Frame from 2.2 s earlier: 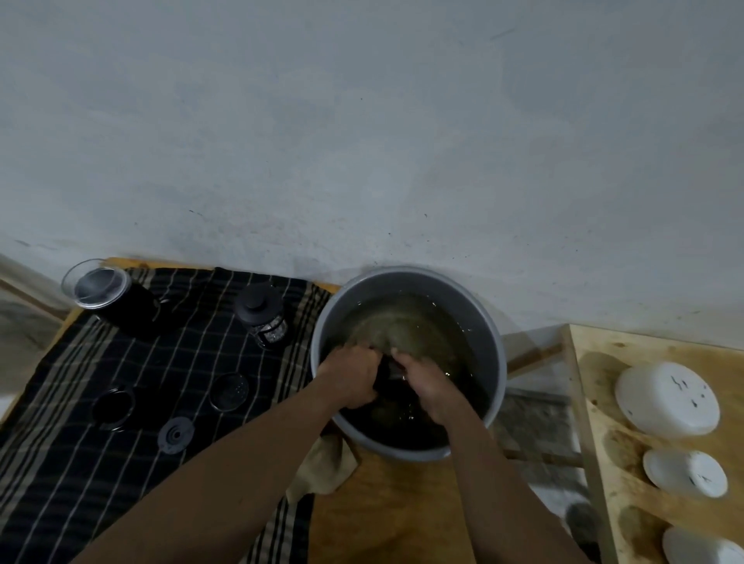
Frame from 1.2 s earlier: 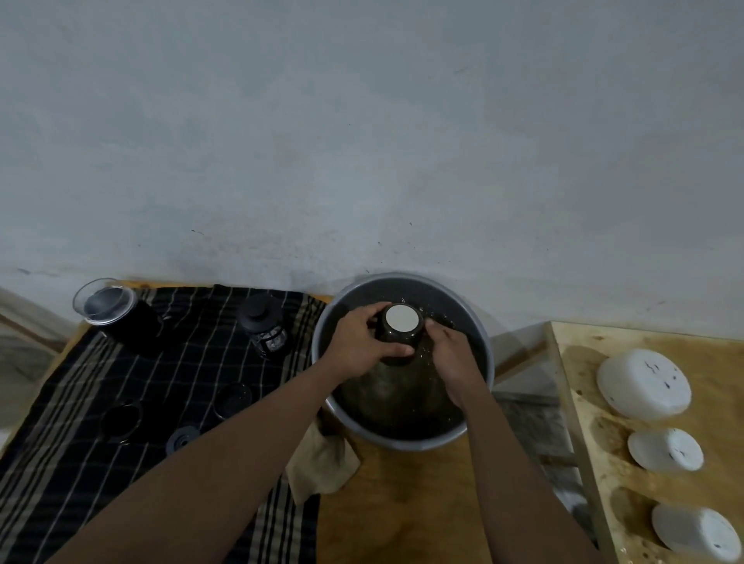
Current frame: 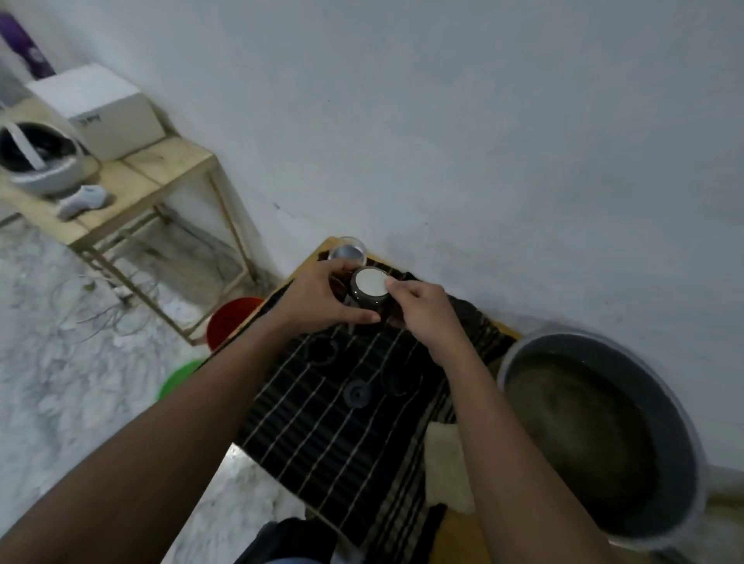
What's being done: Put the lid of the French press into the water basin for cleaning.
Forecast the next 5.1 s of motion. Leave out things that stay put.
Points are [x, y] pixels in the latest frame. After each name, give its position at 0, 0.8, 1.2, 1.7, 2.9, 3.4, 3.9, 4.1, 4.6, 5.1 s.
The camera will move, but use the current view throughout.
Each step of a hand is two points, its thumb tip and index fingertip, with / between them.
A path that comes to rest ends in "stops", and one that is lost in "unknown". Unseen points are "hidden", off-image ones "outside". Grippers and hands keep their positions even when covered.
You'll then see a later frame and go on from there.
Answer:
black cup with white end: [371, 291] [288, 324] stops
small black cup: [323, 350] [323, 350] [323, 350] [337, 333] [552, 424] [552, 418] [549, 418] [552, 421] [556, 422] [556, 427]
left hand: [381, 317]/[368, 271] [287, 345]/[276, 303] [301, 376]/[300, 335] [330, 351]/[322, 324] [531, 424]/[544, 399] [534, 428]/[552, 401] [533, 433]/[542, 398] [532, 432]/[546, 402] [537, 427]/[553, 401] [544, 440]/[553, 409]
right hand: [385, 276]/[377, 295] [312, 318]/[307, 314] [341, 331]/[338, 327] [362, 318]/[352, 318] [577, 424]/[559, 416] [563, 406]/[555, 398] [608, 443]/[596, 444] [569, 410]/[559, 412] [565, 402]/[559, 396] [566, 410]/[552, 411]

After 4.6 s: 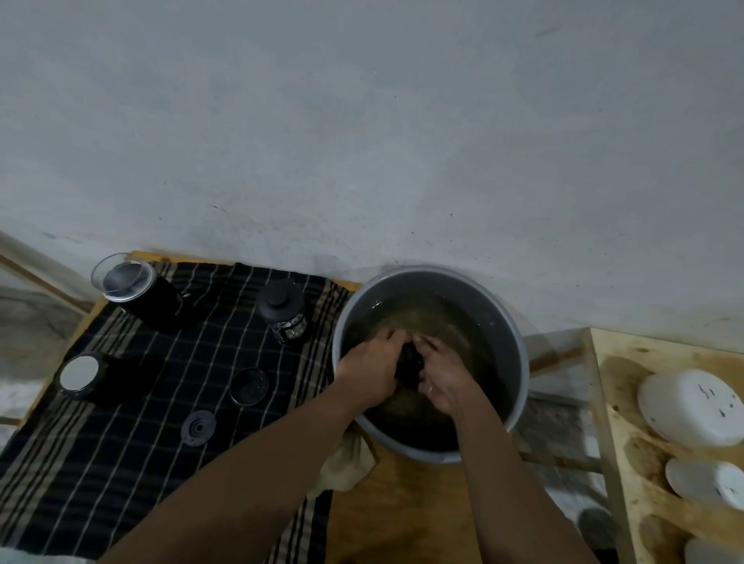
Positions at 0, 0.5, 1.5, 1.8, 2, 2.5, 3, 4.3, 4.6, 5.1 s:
small black cup: [408, 364] [411, 368] [406, 364] [406, 370] [409, 364] [413, 336] [418, 351] [426, 349] [426, 337] [419, 326]
left hand: [394, 376]/[401, 346] [402, 386]/[404, 352] [405, 379]/[401, 358] [404, 392]/[398, 359] [410, 383]/[406, 356] [422, 360]/[417, 319] [423, 350]/[411, 323] [415, 338]/[413, 329] [415, 353]/[407, 316] [413, 338]/[398, 307]
right hand: [412, 342]/[409, 337] [416, 348]/[408, 352] [411, 357]/[407, 359] [434, 360]/[428, 364] [413, 352]/[414, 344] [437, 323]/[423, 329] [442, 332]/[426, 346] [451, 342]/[439, 350] [447, 344]/[446, 330] [437, 326]/[436, 315]

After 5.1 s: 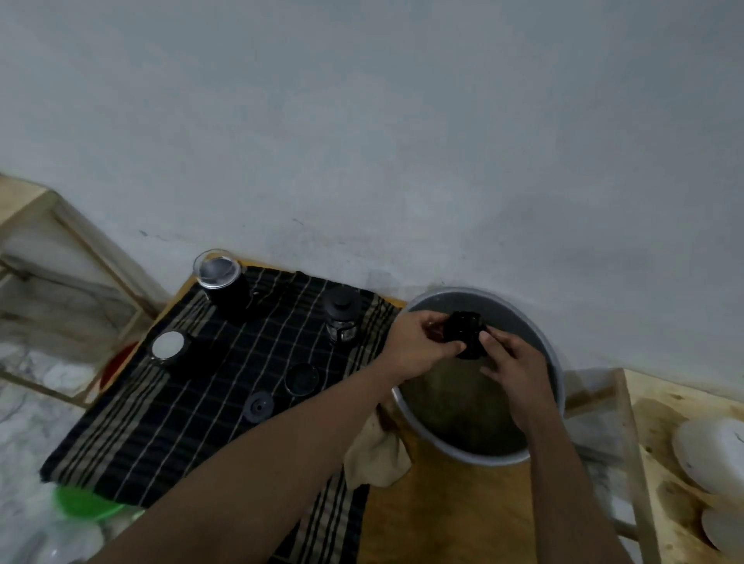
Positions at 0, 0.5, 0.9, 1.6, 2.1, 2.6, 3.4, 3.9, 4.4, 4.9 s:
small black cup: [465, 334] [229, 347] [216, 368] [217, 378] stops
shallow round black lid: [302, 379] [302, 379] [302, 379] [302, 379] [298, 380] [300, 358] [451, 364] [443, 376] [442, 372] [447, 376]
left hand: [459, 344]/[445, 317] [223, 374]/[207, 331] [203, 400]/[191, 361] [227, 391]/[225, 371] [273, 388]/[277, 380] [277, 355]/[276, 339] [456, 384]/[451, 340] [444, 394]/[444, 359] [446, 384]/[449, 358] [454, 392]/[451, 365]
right hand: [481, 335]/[479, 326] [256, 333]/[249, 330] [237, 363]/[233, 353] [283, 351]/[275, 342] [316, 383]/[320, 370] [319, 355]/[322, 346] [463, 362]/[458, 350] [481, 377]/[471, 371] [456, 361]/[447, 363] [462, 363]/[464, 369]

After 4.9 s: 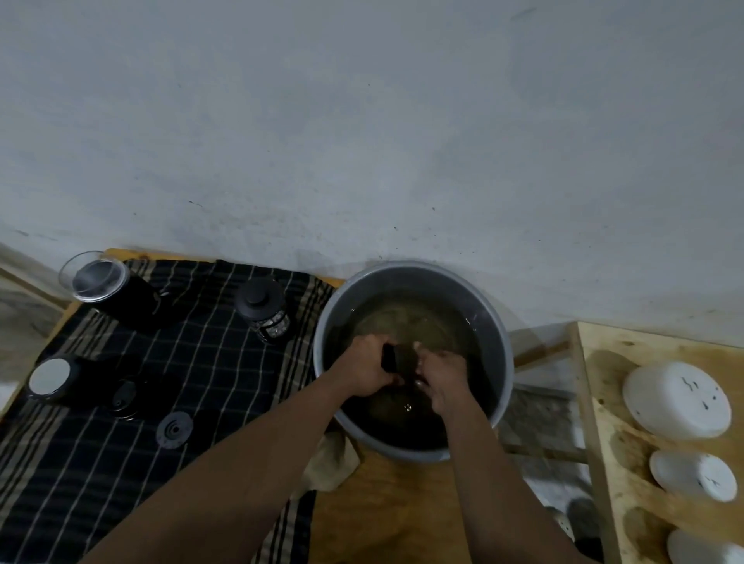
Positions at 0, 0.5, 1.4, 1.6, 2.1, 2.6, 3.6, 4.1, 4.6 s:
shallow round black lid: [398, 359] [398, 357] [397, 353] [397, 342] [403, 328] [413, 329] [185, 365] [222, 362] [229, 361]
left hand: [402, 380]/[399, 348] [408, 379]/[403, 344] [393, 348]/[392, 343] [391, 347]/[386, 337] [395, 326]/[397, 314] [400, 329]/[402, 315] [143, 389]/[138, 372] [182, 376]/[187, 372] [194, 386]/[187, 395]
right hand: [411, 345]/[415, 349] [408, 340]/[408, 349] [406, 353]/[403, 346] [402, 349]/[404, 335] [410, 333]/[409, 324] [422, 338]/[420, 321] [184, 383]/[184, 360] [218, 368]/[229, 347] [233, 375]/[233, 360]

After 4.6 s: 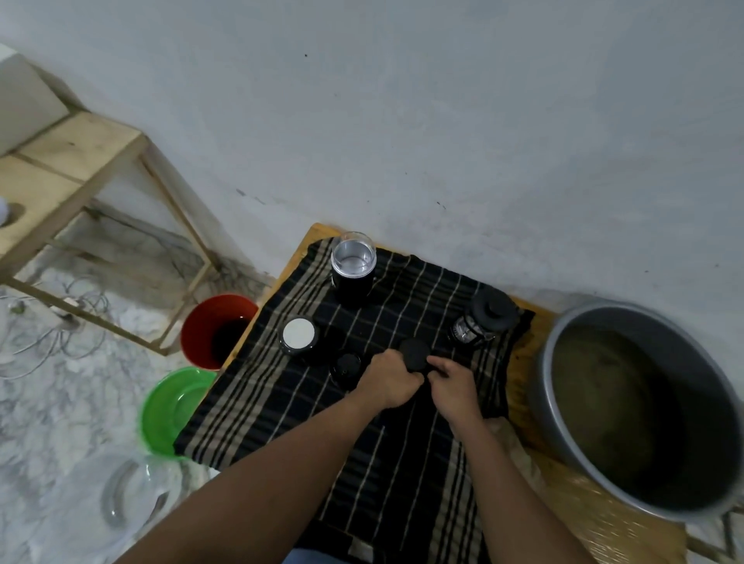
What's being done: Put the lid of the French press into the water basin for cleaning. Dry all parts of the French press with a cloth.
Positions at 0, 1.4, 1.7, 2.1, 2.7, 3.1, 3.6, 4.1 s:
tall black cylinder with clear top: [352, 269] [385, 273] [422, 304] [428, 320] [439, 316] [414, 293] [420, 298] [403, 283]
beige wiping cloth: [517, 456] [517, 456] [517, 456] [514, 454] [484, 283] [439, 262] [436, 230] [459, 315]
left hand: [416, 376]/[409, 382] [388, 305]/[373, 252] [415, 339]/[419, 277] [419, 355]/[425, 295] [459, 285]/[470, 298] [414, 237]/[443, 275] [422, 233]/[459, 269] [379, 234]/[422, 277]
right hand: [433, 371]/[427, 356] [439, 264]/[410, 269] [482, 385]/[476, 384] [505, 470]/[500, 439] [502, 273]/[510, 251] [430, 296]/[421, 263] [424, 251]/[420, 221] [481, 306]/[470, 279]

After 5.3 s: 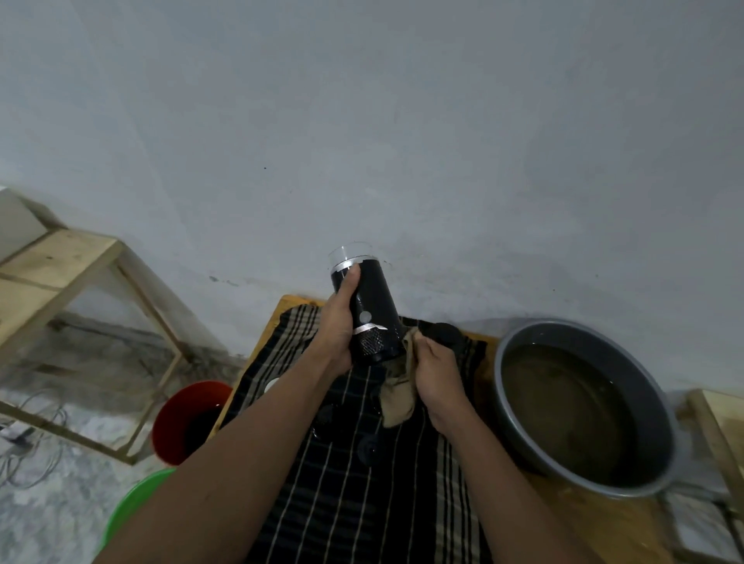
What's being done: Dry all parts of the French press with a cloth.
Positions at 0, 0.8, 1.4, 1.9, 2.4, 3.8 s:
tall black cylinder with clear top: [367, 306] [376, 325] [363, 314] [364, 312] [385, 314] [362, 314]
beige wiping cloth: [400, 384] [400, 275] [410, 316] [439, 314] [437, 309] [365, 257]
left hand: [366, 268]/[379, 289] [377, 280]/[407, 308] [351, 266]/[382, 291] [344, 273]/[380, 295] [365, 273]/[402, 305] [349, 271]/[387, 286]
right hand: [418, 331]/[396, 348] [408, 276]/[398, 261] [422, 311]/[408, 296] [477, 293]/[442, 299] [457, 293]/[426, 292] [374, 277]/[369, 251]

